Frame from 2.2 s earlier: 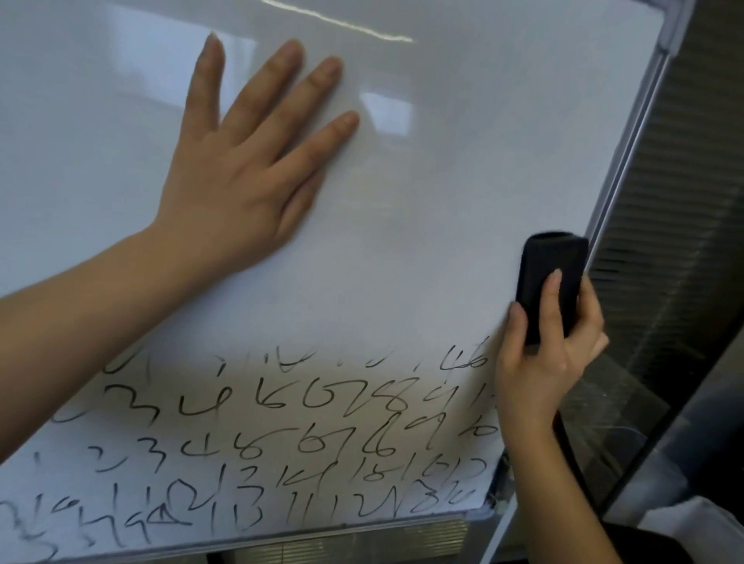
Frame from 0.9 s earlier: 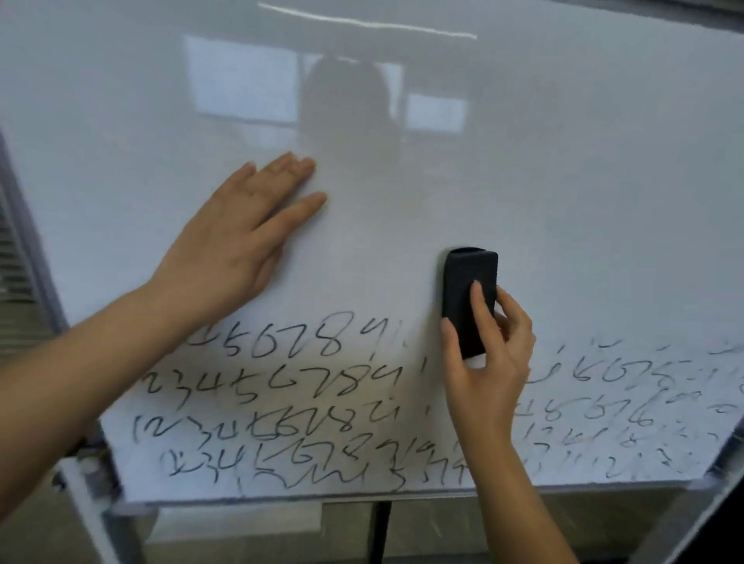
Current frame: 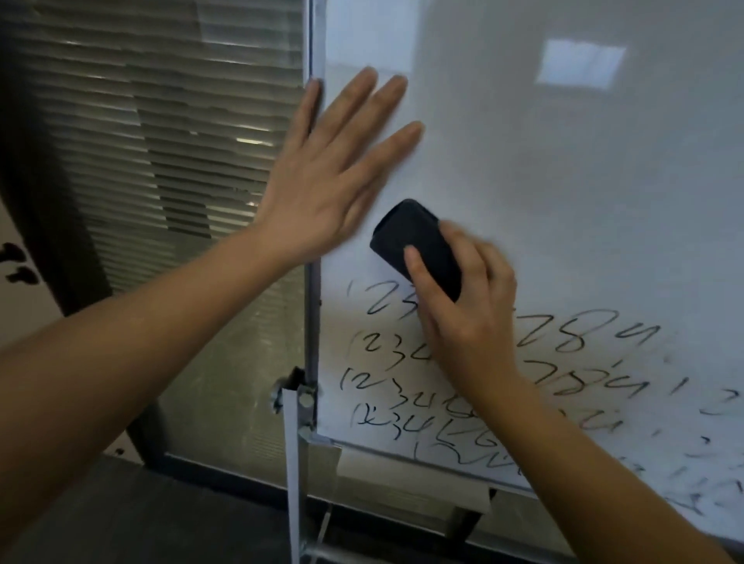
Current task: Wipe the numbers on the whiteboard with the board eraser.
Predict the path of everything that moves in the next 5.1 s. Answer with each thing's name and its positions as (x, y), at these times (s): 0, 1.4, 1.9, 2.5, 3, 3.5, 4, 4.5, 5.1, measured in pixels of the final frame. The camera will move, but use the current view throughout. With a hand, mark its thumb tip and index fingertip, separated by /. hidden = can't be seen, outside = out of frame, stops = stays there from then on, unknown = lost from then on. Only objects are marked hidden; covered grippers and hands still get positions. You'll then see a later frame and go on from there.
black board eraser: (418, 251) (477, 284) (558, 256) (521, 302) (502, 328) (593, 312) (683, 314) (582, 361) (679, 353)
left hand: (381, 156)/(403, 109) (436, 184)/(463, 131) (438, 191)/(463, 132) (438, 196)/(467, 137) (436, 198)/(468, 139) (446, 208)/(480, 150) (580, 217)/(653, 173) (636, 199)/(718, 162) (710, 220)/outside
right hand: (435, 267)/(422, 237) (459, 302)/(478, 270) (527, 275)/(556, 241) (504, 318)/(523, 286) (482, 343)/(502, 315) (552, 323)/(590, 294) (628, 326)/(693, 298) (555, 385)/(584, 349) (644, 372)/(688, 339)

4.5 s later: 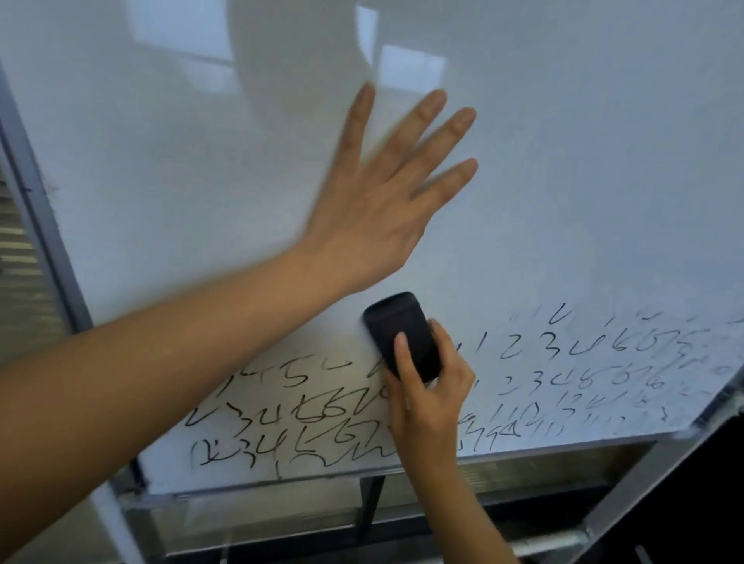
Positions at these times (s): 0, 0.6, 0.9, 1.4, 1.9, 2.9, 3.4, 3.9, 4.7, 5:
black board eraser: (403, 337) (472, 313) (539, 295) (490, 332) (575, 263) (573, 305) (722, 273) outside (743, 270) (733, 298)
left hand: (411, 180)/(462, 144) (470, 196)/(526, 160) (489, 208)/(527, 166) (487, 211)/(525, 166) (489, 210)/(524, 169) (587, 199)/(633, 163) (627, 224)/(664, 183) (690, 229)/(726, 194) (683, 229)/(717, 192) (679, 228)/(715, 192)
right hand: (388, 365)/(399, 327) (453, 335)/(474, 300) (523, 318)/(547, 283) (475, 362)/(497, 325) (540, 286)/(573, 248) (548, 330)/(579, 297) (688, 292)/(724, 266) (722, 298)/outside (718, 290)/outside (704, 316)/(741, 291)

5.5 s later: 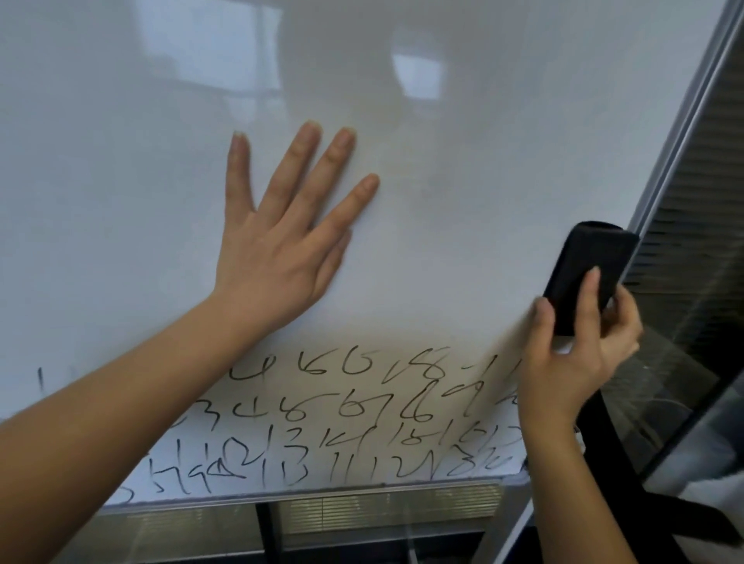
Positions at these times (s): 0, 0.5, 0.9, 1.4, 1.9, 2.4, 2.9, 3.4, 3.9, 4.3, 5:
black board eraser: (587, 278) (597, 294) (511, 310) (429, 311) (501, 319) (223, 369) outside outside outside outside outside
left hand: (336, 214)/(360, 160) (337, 214)/(361, 160) (335, 215)/(359, 163) (340, 218)/(362, 163) (332, 218)/(352, 167) (58, 306)/(75, 249) outside outside outside outside outside
right hand: (541, 299)/(587, 271) (556, 314)/(595, 282) (470, 330)/(511, 297) (414, 336)/(434, 301) (473, 343)/(518, 311) (207, 411)/(239, 354) outside outside outside outside outside

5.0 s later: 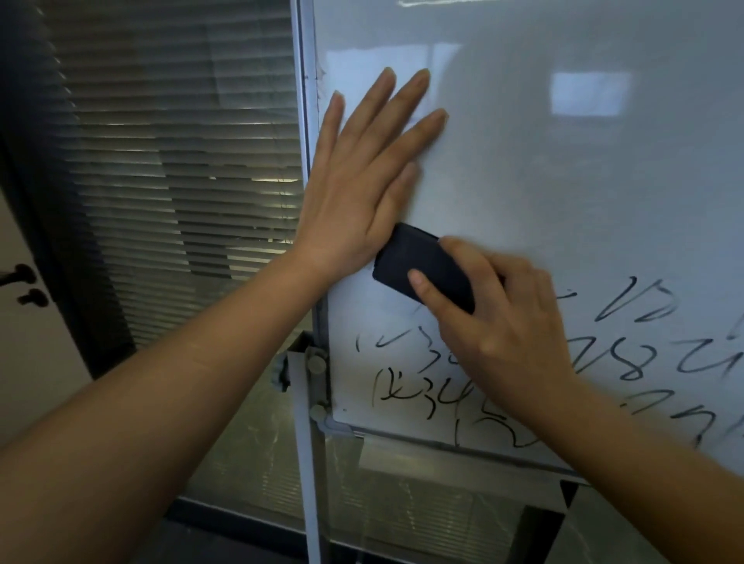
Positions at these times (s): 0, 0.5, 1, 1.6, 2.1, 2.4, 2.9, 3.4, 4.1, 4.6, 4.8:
black board eraser: (425, 270) (430, 310) (426, 339) (396, 309) (497, 298) (588, 230) (616, 277) (713, 242) outside (629, 309) outside
left hand: (409, 154)/(429, 103) (391, 207)/(405, 150) (340, 220)/(369, 164) (373, 223)/(376, 162) (404, 227)/(380, 170) (411, 231)/(389, 171) (548, 195)/(541, 124) (546, 191)/(532, 127) stops
right hand: (451, 285)/(425, 258) (456, 326)/(426, 300) (446, 354)/(416, 331) (411, 322)/(381, 300) (517, 315)/(498, 286) (605, 252)/(587, 218) (613, 302)/(612, 264) (688, 269)/(711, 227) outside (603, 334)/(641, 296) (730, 314)/outside

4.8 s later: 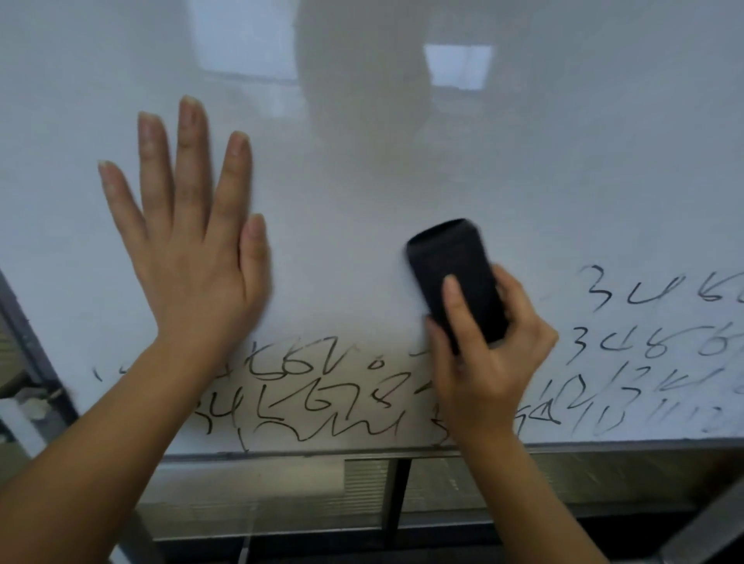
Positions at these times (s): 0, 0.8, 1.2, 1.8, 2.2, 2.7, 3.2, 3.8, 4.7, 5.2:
black board eraser: (458, 285) (655, 173) (570, 296) (629, 268) (715, 215) (735, 244) outside outside outside outside
left hand: (249, 198)/(229, 130) (465, 146)/(475, 58) (470, 141)/(472, 49) (469, 211)/(456, 130) (579, 229)/(581, 162) (621, 214)/(634, 146) (640, 205)/(661, 134) (632, 204)/(643, 135) (705, 226)/(741, 165) outside
right hand: (436, 305)/(457, 272) (628, 202)/(656, 161) (546, 317)/(575, 282) (614, 287)/(642, 254) (689, 241)/(728, 196) (704, 273)/outside (741, 273)/outside outside outside outside

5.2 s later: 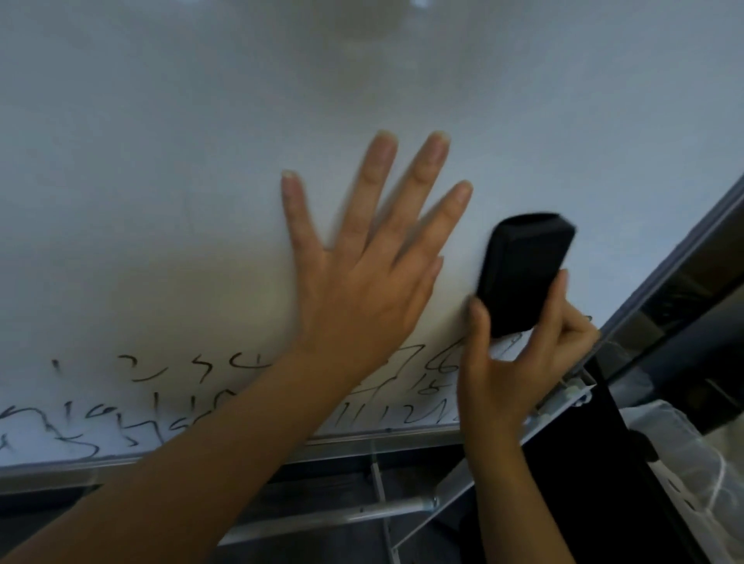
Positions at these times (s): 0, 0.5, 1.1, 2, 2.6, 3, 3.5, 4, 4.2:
black board eraser: (522, 274) (600, 290) (604, 293) (604, 309) (306, 335) outside outside outside outside
left hand: (427, 237)/(445, 167) (420, 241)/(433, 171) (419, 239)/(427, 169) (423, 246)/(441, 169) (174, 330)/(156, 261) outside outside outside outside
right hand: (482, 296)/(562, 278) (549, 305)/(622, 299) (558, 309)/(630, 300) (565, 323)/(640, 312) (293, 370)/(347, 298) outside outside outside outside

